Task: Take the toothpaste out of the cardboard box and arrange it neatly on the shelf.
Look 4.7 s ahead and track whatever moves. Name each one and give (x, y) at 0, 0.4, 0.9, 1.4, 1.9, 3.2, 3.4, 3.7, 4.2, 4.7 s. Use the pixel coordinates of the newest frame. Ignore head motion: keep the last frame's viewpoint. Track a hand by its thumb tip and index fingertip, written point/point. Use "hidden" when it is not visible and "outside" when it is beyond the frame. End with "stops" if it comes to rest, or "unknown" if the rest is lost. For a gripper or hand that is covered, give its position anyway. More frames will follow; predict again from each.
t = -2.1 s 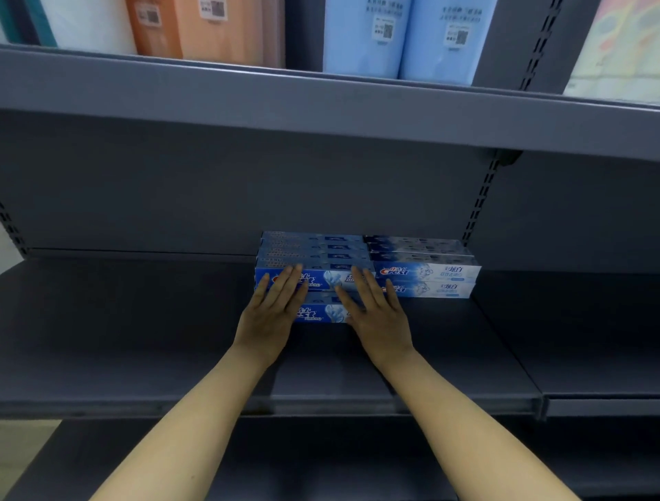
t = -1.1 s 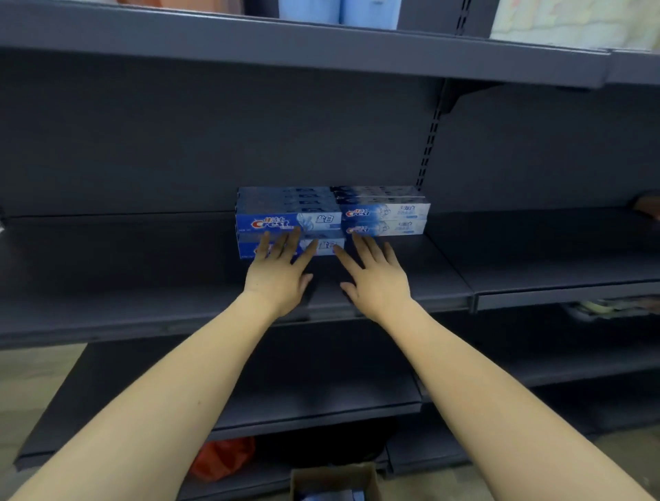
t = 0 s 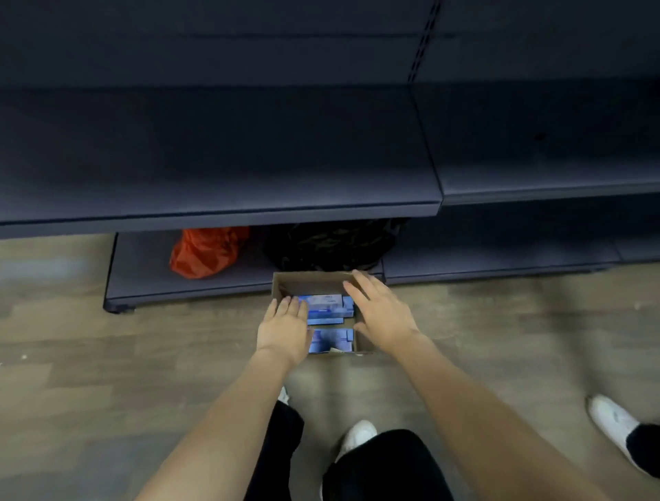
blue Crest toothpaste box: (325, 339) (325, 339) (325, 339) (317, 334) (317, 336) (313, 333) (315, 330) (302, 294) (194, 158) hidden
blue and white Crest toothpaste box: (325, 302) (325, 302) (325, 302) (315, 301) (313, 305) (323, 307) (343, 305) (399, 265) hidden hidden
left hand: (312, 321)/(303, 290) (304, 319)/(300, 313) (308, 322)/(303, 317) (304, 329)/(309, 323) (311, 341)/(314, 331) (308, 335)/(316, 317) (299, 339)/(314, 316) (264, 357)/(287, 299) (162, 176)/(215, 7) unknown
right hand: (354, 314)/(344, 271) (337, 320)/(327, 294) (331, 313)/(319, 293) (331, 313)/(322, 293) (328, 310)/(323, 297) (348, 323)/(339, 301) (375, 317)/(362, 293) (426, 280)/(400, 238) (526, 184)/(488, 97) outside

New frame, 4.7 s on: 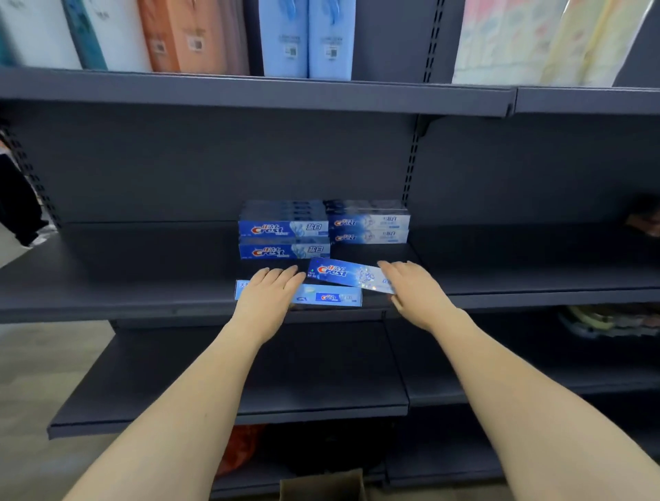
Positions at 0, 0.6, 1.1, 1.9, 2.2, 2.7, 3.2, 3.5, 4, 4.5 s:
blue Crest toothpaste box: (299, 294) (301, 279) (298, 269) stops
blue and white Crest toothpaste box: (356, 275) (349, 272) (350, 266) (361, 267) (366, 269) (373, 259) (378, 254) (373, 250) (368, 243) (362, 242)
left hand: (285, 297)/(303, 263) (299, 286)/(304, 252) (297, 278)/(302, 246) (314, 276)/(308, 240) (357, 271)/(345, 236) (377, 261)/(363, 239) (384, 253)/(371, 234) (379, 250)/(364, 236) (375, 245)/(359, 227) (351, 237)/(340, 240)
right hand: (391, 291)/(379, 257) (380, 285)/(372, 254) (365, 270)/(373, 248) (381, 250)/(380, 238) (386, 244)/(387, 237) (386, 266)/(388, 257) (396, 253)/(397, 243) (391, 246)/(384, 233) (390, 270)/(382, 250) (366, 245)/(364, 233)

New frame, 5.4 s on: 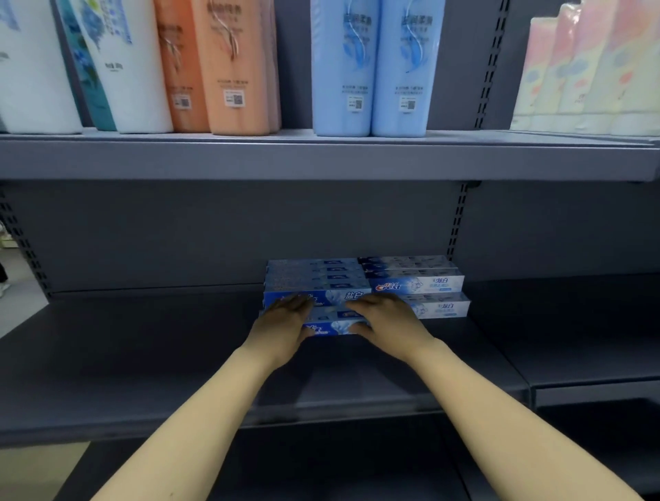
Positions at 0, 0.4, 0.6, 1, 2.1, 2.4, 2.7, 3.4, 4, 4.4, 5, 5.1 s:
blue Crest toothpaste box: (322, 318) (315, 303) (316, 304) stops
left hand: (315, 322)/(314, 289) (307, 311)/(307, 278) (309, 307)/(307, 273) (312, 304)/(310, 271) (416, 445)/(413, 416) outside outside outside outside outside outside outside
right hand: (347, 320)/(341, 293) (342, 312)/(337, 288) (351, 338)/(347, 308) (353, 332)/(348, 302) (424, 444)/(437, 407) outside outside outside outside outside outside outside

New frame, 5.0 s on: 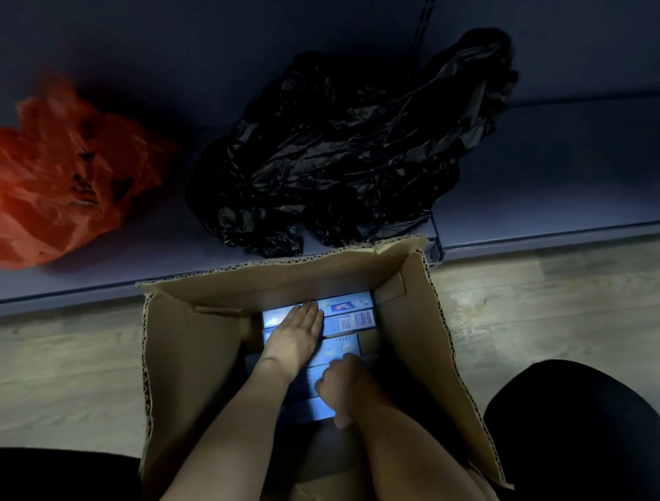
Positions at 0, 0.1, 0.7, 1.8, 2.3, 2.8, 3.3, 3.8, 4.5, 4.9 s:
blue Crest toothpaste box: (326, 326) (326, 326) (323, 328) (296, 332) hidden hidden hidden hidden hidden hidden
blue Crest toothpaste box: (318, 408) (318, 403) (328, 394) (354, 429) hidden hidden hidden hidden hidden hidden
left hand: (307, 327)/(323, 299) (309, 327)/(323, 299) (306, 334)/(312, 311) (257, 336)/(289, 272) unknown
right hand: (333, 381)/(324, 370) (335, 378)/(329, 370) (352, 373)/(346, 363) (383, 429)/(371, 364) unknown

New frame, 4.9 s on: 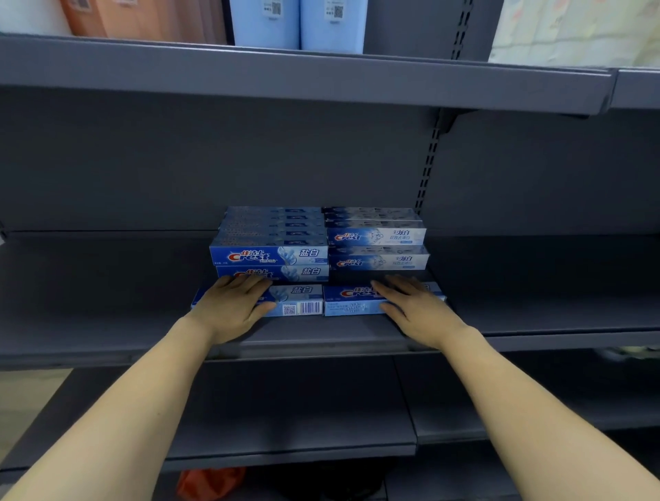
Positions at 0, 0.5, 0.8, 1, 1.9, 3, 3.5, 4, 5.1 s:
blue Crest toothpaste box: (262, 301) (265, 301) (264, 300) (263, 297) (262, 303) (275, 282) (264, 286) stops
blue Crest toothpaste box: (382, 299) (384, 298) (382, 298) (384, 295) (384, 302) (310, 256) (268, 267) (269, 267) (263, 266)
left hand: (271, 301)/(271, 273) (289, 290)/(285, 263) (272, 309)/(270, 272) (264, 301)/(267, 267) (250, 339)/(254, 308) (256, 322)/(266, 292) (246, 287)/(251, 256) (253, 305)/(246, 263) (321, 351)/(310, 299)
right hand: (382, 302)/(372, 278) (397, 249)/(391, 235) (379, 310)/(376, 270) (384, 304)/(381, 276) (378, 306)/(378, 275) (311, 259)/(314, 231) (268, 269)/(265, 239) (300, 300)/(299, 260) (328, 333)/(331, 297)

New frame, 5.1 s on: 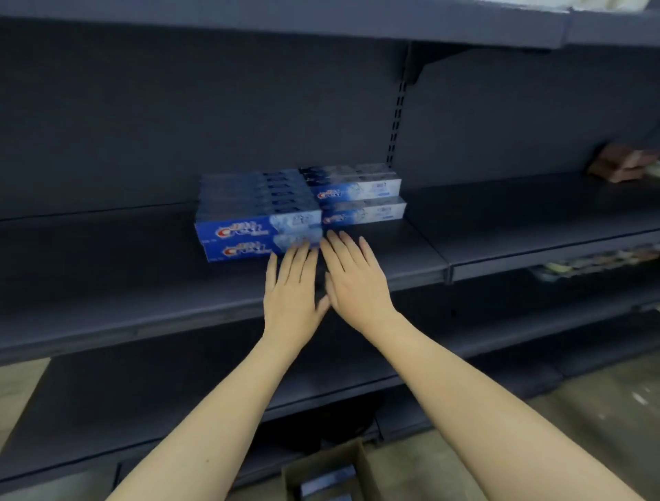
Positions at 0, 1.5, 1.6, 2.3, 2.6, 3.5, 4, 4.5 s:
blue Crest toothpaste box: hidden (335, 500) (335, 500) (335, 500) (335, 500) (330, 500) (331, 498) (331, 485)
left hand: (326, 298)/(310, 251) (331, 494)/(320, 471) (330, 498)/(321, 474) outside/(317, 497) outside/(319, 497) outside/(319, 496) outside (328, 498)/(324, 476)
right hand: (331, 280)/(329, 247) outside/(337, 481) outside/(340, 486) outside/(347, 483) outside/(345, 485) outside/(340, 485) outside/(349, 492) outside/(357, 485)

